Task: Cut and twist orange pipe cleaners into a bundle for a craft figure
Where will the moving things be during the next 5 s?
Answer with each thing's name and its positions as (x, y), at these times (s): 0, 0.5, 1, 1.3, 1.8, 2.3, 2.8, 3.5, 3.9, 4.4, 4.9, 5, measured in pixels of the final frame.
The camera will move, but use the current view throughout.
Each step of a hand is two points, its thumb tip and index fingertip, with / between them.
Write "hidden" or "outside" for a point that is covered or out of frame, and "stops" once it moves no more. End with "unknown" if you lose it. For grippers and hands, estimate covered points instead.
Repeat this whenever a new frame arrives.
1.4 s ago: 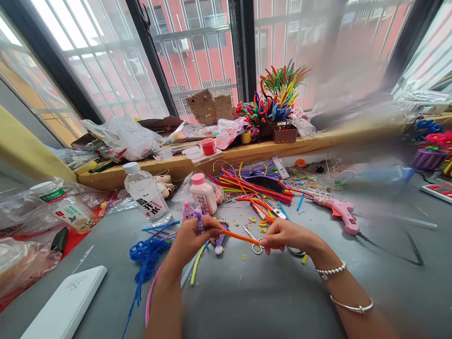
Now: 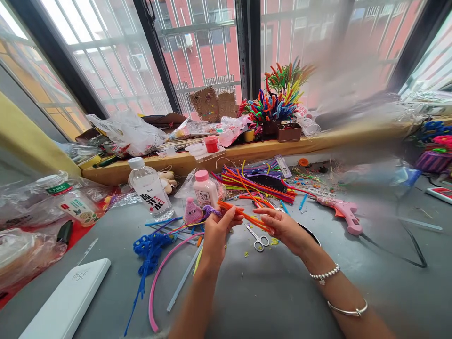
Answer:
orange pipe cleaner: (244, 217) (243, 220) (240, 219) (238, 216) (249, 218) (251, 214) (250, 216) (257, 216) (257, 221) (257, 218) (251, 208) (237, 195)
left hand: (237, 208)/(237, 209) (231, 206)/(232, 204) (235, 208)/(235, 204) (222, 207)/(220, 205) (231, 228)/(231, 227) (230, 223)/(229, 222) (231, 218)/(228, 221) (242, 228)/(243, 231) (244, 240)/(245, 239) (240, 232)/(241, 233) (227, 217)/(228, 218) (218, 210)/(218, 210)
right hand: (260, 217)/(253, 213) (263, 213)/(258, 213) (255, 225)/(247, 241) (259, 221)/(253, 235) (271, 205)/(267, 213) (275, 201)/(273, 211) (278, 199)/(274, 205) (274, 201)/(273, 207) (273, 203)/(272, 207) (279, 199)/(277, 204) (275, 201)/(273, 203) (260, 221)/(266, 224)

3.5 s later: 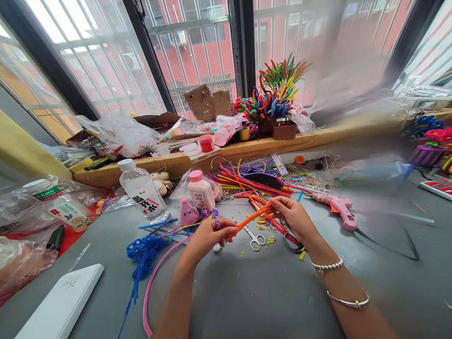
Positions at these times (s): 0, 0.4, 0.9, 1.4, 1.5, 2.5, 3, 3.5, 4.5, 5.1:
orange pipe cleaner: (252, 217) (252, 221) (252, 218) (246, 209) (232, 195) (229, 189) (231, 190) (235, 193) (246, 199) (251, 199)
small white scissors: (254, 238) (254, 238) (254, 238) (254, 238) (254, 238) (258, 221) (264, 207) (268, 212) (279, 205) (288, 203)
left hand: (237, 229)/(239, 231) (239, 241)/(241, 240) (235, 233)/(236, 234) (222, 218)/(223, 219) (213, 211)/(213, 211) (208, 207)/(208, 203) (210, 207)/(210, 204) (212, 208)/(212, 205) (218, 212)/(219, 215) (221, 214)/(222, 216)
right hand: (269, 201)/(269, 206) (268, 202)/(268, 207) (274, 199)/(272, 204) (271, 200)/(269, 203) (256, 221)/(262, 223) (257, 223)/(259, 223) (258, 211)/(259, 219) (278, 217)/(249, 231) (309, 204)/(269, 231) (316, 210)/(291, 236)

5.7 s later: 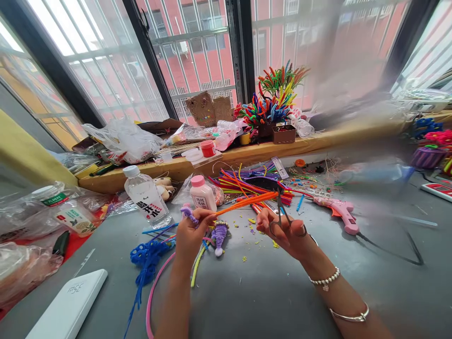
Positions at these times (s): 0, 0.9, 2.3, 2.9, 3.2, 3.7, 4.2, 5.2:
orange pipe cleaner: (245, 202) (250, 208) (252, 204) (251, 205) (258, 211) (258, 207) (254, 206) (237, 198)
small white scissors: (281, 210) (284, 210) (285, 204) (286, 205) (287, 204) (290, 203) (285, 206) (292, 209)
left hand: (215, 215)/(215, 218) (223, 225)/(223, 229) (222, 219)/(223, 222) (223, 220)/(224, 224) (229, 224)/(230, 229) (228, 223)/(228, 227) (226, 221)/(228, 224) (214, 213)/(214, 214)
right hand: (303, 225)/(289, 247) (312, 219)/(290, 243) (309, 220)/(287, 234) (310, 212)/(293, 235) (320, 212)/(285, 235) (315, 216)/(291, 235) (299, 214)/(292, 232) (333, 212)/(258, 211)

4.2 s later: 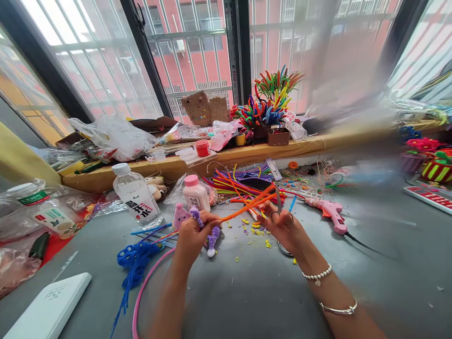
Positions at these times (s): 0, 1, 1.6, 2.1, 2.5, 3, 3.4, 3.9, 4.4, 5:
orange pipe cleaner: (248, 206) (231, 199) (240, 233) stops
small white scissors: (278, 206) (285, 209) (274, 222) (270, 223) (271, 223) (267, 222) (260, 217) (264, 219) (235, 203) hidden
left hand: (219, 221)/(221, 225) (207, 214)/(207, 215) (217, 219)/(219, 212) (245, 230)/(248, 228) (236, 222)/(247, 225) (251, 235)/(251, 227) (241, 227)/(240, 215) (249, 231)/(248, 219) (227, 216)/(222, 207) (232, 222)/(230, 212)
right hand: (291, 214)/(284, 232) (324, 212)/(252, 211) (312, 244)/(236, 230) (309, 242)/(238, 233) (312, 218)/(239, 228) (289, 238)/(234, 232) (268, 235)/(243, 229) (264, 242)/(264, 249) (254, 214)/(242, 222) (284, 199)/(245, 212)

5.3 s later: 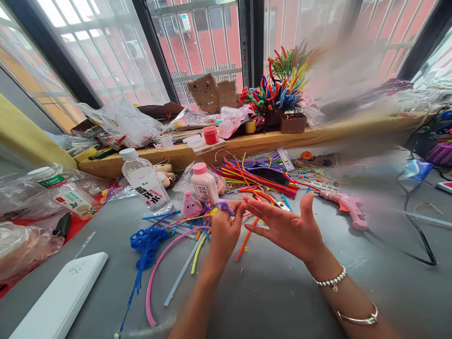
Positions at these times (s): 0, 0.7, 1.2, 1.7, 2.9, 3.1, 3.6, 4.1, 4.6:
orange pipe cleaner: hidden hidden (258, 193) (258, 193) (242, 197) (246, 207) (257, 213) stops
left hand: (242, 207)/(246, 207) (254, 215)/(252, 210) (247, 208)/(248, 207) (245, 229)/(246, 224) (221, 195)/(220, 191) (220, 196)/(222, 196) (244, 206)/(241, 207) (246, 213)/(244, 210) (246, 214)/(245, 211)
right hand: (312, 191)/(251, 204) (301, 198)/(248, 212) (281, 197)/(269, 204) (294, 187)/(294, 204) (278, 203)/(271, 202) (272, 207)/(266, 207) (292, 186)/(269, 195) (256, 227)/(264, 229) (264, 229)/(265, 230)

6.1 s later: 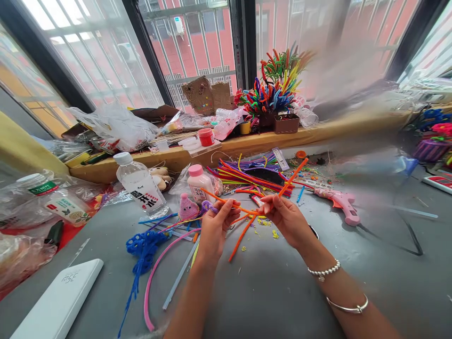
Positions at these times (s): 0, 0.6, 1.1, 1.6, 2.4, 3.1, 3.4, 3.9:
orange pipe cleaner: (258, 214) (259, 223) (247, 210) (248, 209) (243, 208) stops
left hand: (233, 202)/(234, 204) (229, 201)/(231, 201) (229, 202)/(227, 195) (230, 203)/(229, 194) (211, 198)/(209, 200) (212, 200)/(211, 201) (215, 202)/(212, 204) (217, 212)/(213, 212)
right hand: (276, 195)/(263, 201) (265, 201)/(258, 218) (256, 209)/(262, 229) (257, 208)/(263, 227) (255, 217)/(255, 192) (258, 212)/(255, 208) (262, 209)/(259, 208) (263, 207)/(261, 207)

